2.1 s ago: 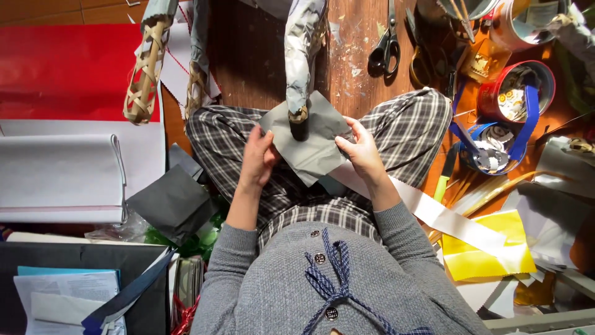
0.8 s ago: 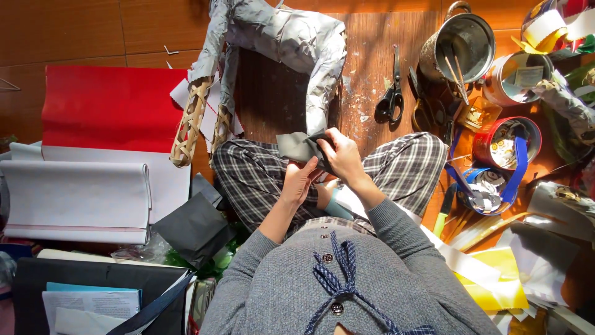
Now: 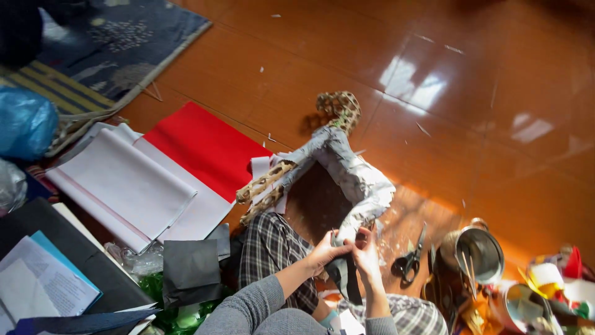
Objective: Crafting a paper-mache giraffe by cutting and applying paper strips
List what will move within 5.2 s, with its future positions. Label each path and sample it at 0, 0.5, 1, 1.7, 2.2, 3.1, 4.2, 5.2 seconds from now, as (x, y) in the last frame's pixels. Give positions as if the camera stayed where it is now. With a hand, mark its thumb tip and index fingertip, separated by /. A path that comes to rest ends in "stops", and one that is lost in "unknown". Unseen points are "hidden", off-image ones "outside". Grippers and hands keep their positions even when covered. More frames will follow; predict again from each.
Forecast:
dark gray paper square: (343, 270) (349, 268) (343, 274) (333, 258) (332, 260) (329, 259) (328, 262) (318, 261)
paper-mache giraffe on bamboo frame: (346, 167) (346, 168) (349, 183) (355, 189) (357, 186) (354, 176) (354, 162) (352, 166)
left hand: (350, 246)/(343, 234) (369, 250)/(360, 224) (358, 253)/(351, 233) (352, 242)/(343, 231) (362, 252)/(353, 230) (354, 250)/(350, 240) (357, 252)/(349, 238) (347, 248)/(340, 244)
right hand: (347, 240)/(358, 230) (361, 237)/(362, 230) (334, 276)/(331, 286) (343, 253)/(352, 249) (346, 251)/(357, 233) (341, 249)/(360, 237) (379, 302)/(375, 294) (455, 245)/(451, 241)

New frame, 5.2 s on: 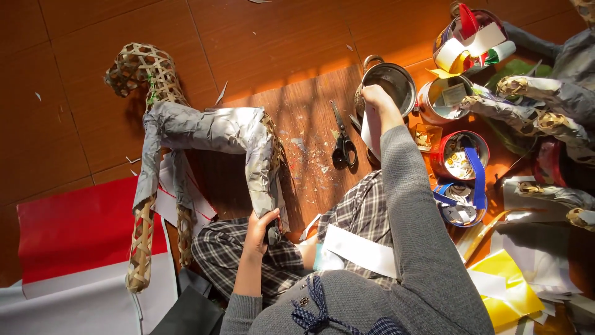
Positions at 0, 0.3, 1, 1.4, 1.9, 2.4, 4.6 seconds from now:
paper-mache giraffe on bamboo frame: (214, 130) (208, 131) (228, 150) (228, 150) (228, 150) (228, 150) (208, 139)
long red paper strip with white back: (371, 128) (356, 118) (326, 196) (325, 201) (328, 193) (333, 187) (309, 180)
left hand: (279, 207)/(272, 207) (277, 204)/(273, 205) (230, 235)/(250, 232) (259, 221)/(259, 221) (255, 221)/(259, 221) (264, 219)/(245, 215) (316, 195)/(303, 175)
right hand: (368, 94)/(364, 92) (359, 102)/(355, 88) (270, 227)/(258, 220) (272, 240)/(266, 212) (291, 214)/(300, 219) (286, 216)/(292, 215) (275, 205)/(283, 193)

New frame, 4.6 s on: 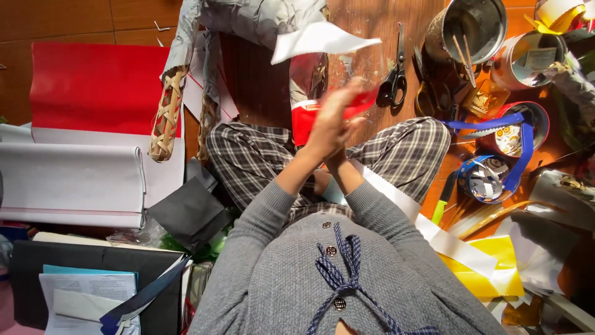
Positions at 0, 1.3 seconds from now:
long red paper strip with white back: (353, 98) (344, 113)
left hand: (356, 115)/(354, 85) (320, 129)/(306, 105)
right hand: (306, 117)/(318, 109) (294, 100)/(294, 109)

